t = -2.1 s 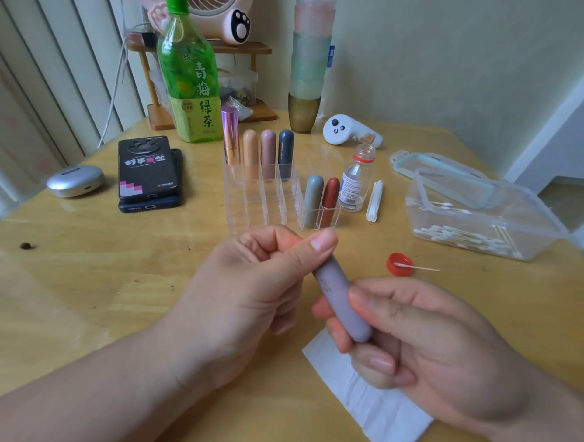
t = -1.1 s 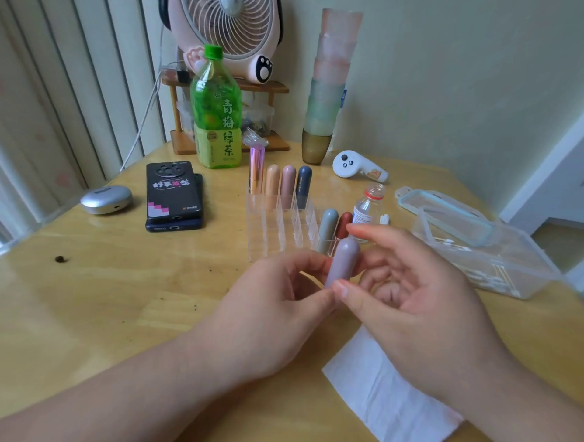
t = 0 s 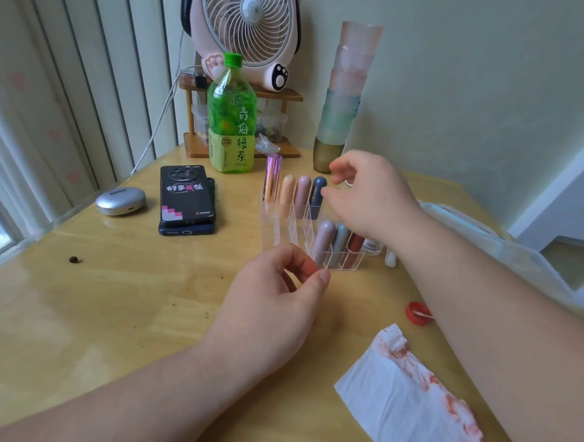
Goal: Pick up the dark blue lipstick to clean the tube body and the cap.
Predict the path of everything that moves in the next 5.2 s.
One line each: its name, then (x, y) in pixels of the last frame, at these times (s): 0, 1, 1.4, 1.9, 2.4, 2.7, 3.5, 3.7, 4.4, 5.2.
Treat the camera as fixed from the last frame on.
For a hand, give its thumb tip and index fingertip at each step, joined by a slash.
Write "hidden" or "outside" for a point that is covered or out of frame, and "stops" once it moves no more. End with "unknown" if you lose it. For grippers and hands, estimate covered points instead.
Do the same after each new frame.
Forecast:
dark blue lipstick tube: (315, 208) (347, 313) (346, 306) (340, 290) (353, 281) (364, 280) (359, 277) (357, 277) (356, 272) (359, 273)
dark blue lipstick cap: (318, 187) (365, 289) (423, 244) (359, 295) hidden hidden (362, 300) stops
left hand: (326, 267)/(315, 283) (372, 326)/(357, 314) (363, 321)/(348, 313) (360, 309)/(343, 306) (372, 300)/(365, 309) (370, 291)/(364, 279) (345, 266)/(358, 273) (343, 264)/(354, 279) (351, 265)/(355, 279) (360, 269)/(367, 283)
right hand: (323, 183)/(326, 166) (356, 302)/(365, 261) (422, 246)/(443, 222) (355, 301)/(349, 279) (352, 352)/(376, 314) (367, 321)/(384, 301) (372, 303)/(370, 297) (372, 298)/(357, 301) (381, 274)/(360, 314) (374, 297)/(354, 328)

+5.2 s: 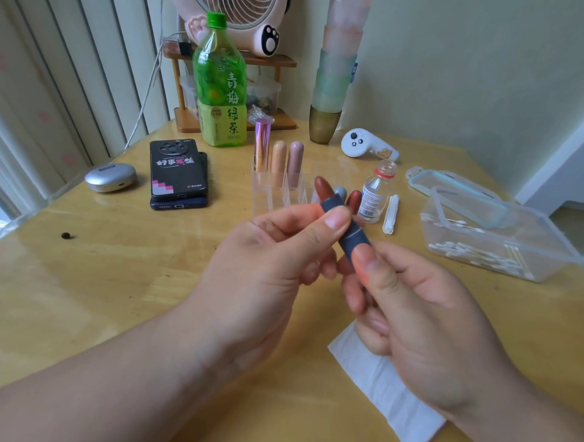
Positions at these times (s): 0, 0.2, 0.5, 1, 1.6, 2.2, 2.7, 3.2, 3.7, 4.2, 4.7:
dark blue lipstick tube: (350, 234) (358, 225) (323, 209) (368, 288) (372, 268) (381, 273) (401, 295) (434, 310) (422, 315) (424, 314) (436, 311)
stained white tissue: (383, 383) (383, 383) (383, 383) (409, 379) (415, 364) (438, 335) (449, 354) (451, 352) (437, 352) (444, 361) (464, 359)
left hand: (347, 226)/(356, 241) (388, 265)/(397, 254) (346, 231)/(352, 248) (401, 317)/(368, 302) (413, 302)/(390, 292) (427, 315)/(394, 305) (441, 358)/(394, 335) (430, 335)/(434, 343) (437, 357)/(420, 351) (423, 346)/(415, 364) (417, 337)/(418, 358)
right hand: (361, 253)/(343, 288) (360, 259)/(344, 256) (388, 267)/(400, 256) (375, 315)/(378, 300) (398, 308)/(385, 300) (423, 270)/(357, 269) (416, 306)/(394, 296) (447, 375)/(435, 319) (444, 355)/(435, 336) (433, 382)/(428, 332) (469, 366)/(438, 315)

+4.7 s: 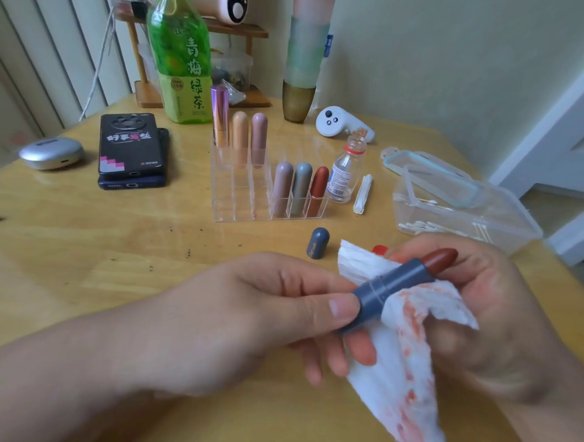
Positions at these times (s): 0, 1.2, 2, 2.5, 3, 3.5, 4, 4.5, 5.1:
dark blue lipstick tube: (388, 287) (381, 287) (378, 290) (378, 288) (385, 283) (376, 283) (382, 280) (383, 284) (384, 300)
stained white tissue: (403, 335) (390, 330) (381, 326) (381, 327) (385, 323) (380, 322) (386, 324) (388, 327) (392, 336)
left hand: (366, 315)/(369, 337) (360, 313)/(361, 316) (368, 323)/(361, 285) (355, 306)/(346, 283) (354, 292)/(357, 270) (349, 283)/(352, 268) (347, 303)/(350, 275) (359, 303)/(353, 271) (363, 292)/(369, 297)
right hand: (408, 343)/(386, 290) (412, 323)/(388, 281) (413, 343)/(383, 284) (409, 335)/(386, 281) (406, 319)/(397, 280) (399, 328)/(394, 278) (412, 326)/(411, 284) (419, 331)/(415, 289) (416, 333)/(419, 291)

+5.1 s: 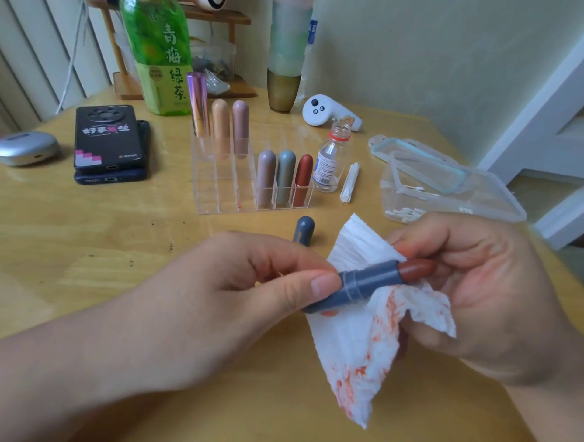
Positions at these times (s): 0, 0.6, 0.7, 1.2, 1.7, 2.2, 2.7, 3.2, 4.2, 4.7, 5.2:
dark blue lipstick tube: (362, 283) (340, 268) (332, 260) (306, 219) (269, 209) (264, 217) stops
dark blue lipstick cap: (303, 231) (303, 231) (303, 231) (303, 231) (303, 231) (303, 231) (307, 229) (304, 241) (291, 283) (303, 247) hidden
stained white tissue: (370, 319) (358, 323) (359, 315) (339, 280) (340, 337) (304, 287) (298, 289) (330, 357) (383, 314) (382, 279) hidden
left hand: (340, 276)/(350, 283) (363, 323)/(336, 288) (359, 320)/(332, 276) (341, 259)/(320, 242) (283, 227)/(269, 223) (278, 236)/(263, 231) (262, 236)/(231, 220) (348, 280)/(328, 297) (348, 301)/(320, 312) (332, 250)/(338, 271) unknown
right hand: (391, 314)/(398, 274) (380, 285)/(341, 258) (381, 279)/(329, 257) (354, 270)/(320, 243) (342, 310)/(324, 307) (306, 256)/(310, 269) (301, 256)/(296, 262) (325, 327)/(313, 309) (356, 289)/(331, 282) (370, 263)/(370, 247) unknown

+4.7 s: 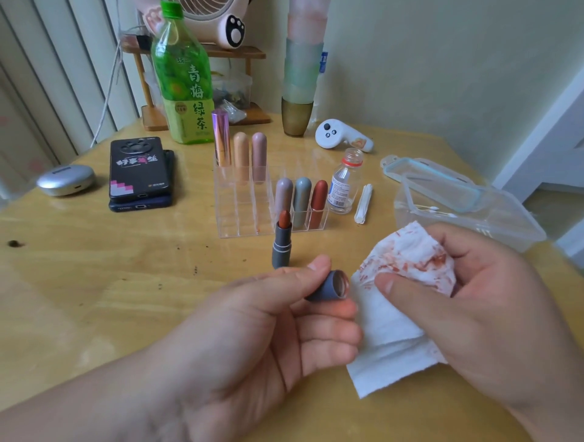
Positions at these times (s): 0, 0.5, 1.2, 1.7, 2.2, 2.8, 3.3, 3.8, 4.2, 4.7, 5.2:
dark blue lipstick cap: (328, 286) hidden hidden (325, 294) (334, 284) (337, 293) (341, 291) (340, 293) (350, 292) (344, 292) (331, 293)
stained white tissue: (400, 305) hidden hidden (376, 337) (379, 314) (383, 306) (399, 330) (406, 340) (390, 305) (408, 337) (387, 330)

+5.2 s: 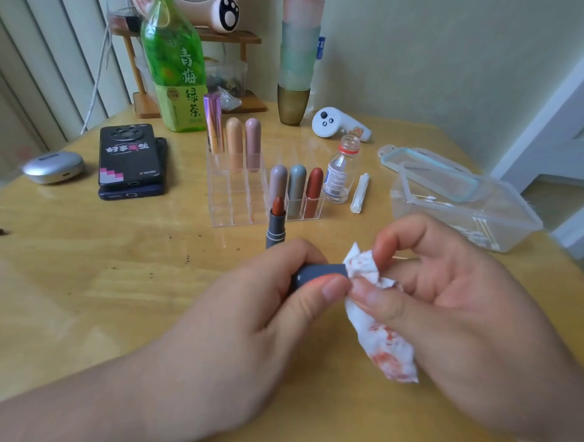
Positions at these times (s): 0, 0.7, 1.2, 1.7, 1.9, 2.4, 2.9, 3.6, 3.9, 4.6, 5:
dark blue lipstick cap: (320, 276) (319, 274) (343, 285) (334, 290) (320, 294) (354, 275) (343, 311) (351, 315) (348, 302) (340, 305) (343, 305)
stained white tissue: (378, 314) (378, 317) (425, 305) (380, 300) (369, 329) (350, 372) (355, 364) stops
cotton swab: hidden (394, 256) (394, 256) (394, 256) (394, 256) (394, 256) (394, 256) (394, 256) (393, 245) (392, 240) (390, 241)
left hand: (347, 285)/(328, 318) (347, 286)/(319, 303) (357, 318)/(352, 300) (371, 310)/(351, 288) (364, 307)/(337, 297) (348, 295)/(370, 288) (331, 357)/(347, 312) (359, 340)/(363, 324) (353, 329)/(349, 299) (352, 344)/(338, 305) (352, 338)/(355, 304)
right hand: (357, 294)/(377, 278) (356, 280)/(376, 267) (405, 259)/(387, 229) (399, 255)/(396, 229) (385, 284)/(379, 267) (358, 321)/(355, 306) (354, 318)/(353, 300) (399, 266)/(405, 245) (388, 248)/(391, 240) (393, 233)/(394, 237) (387, 237)/(389, 239)

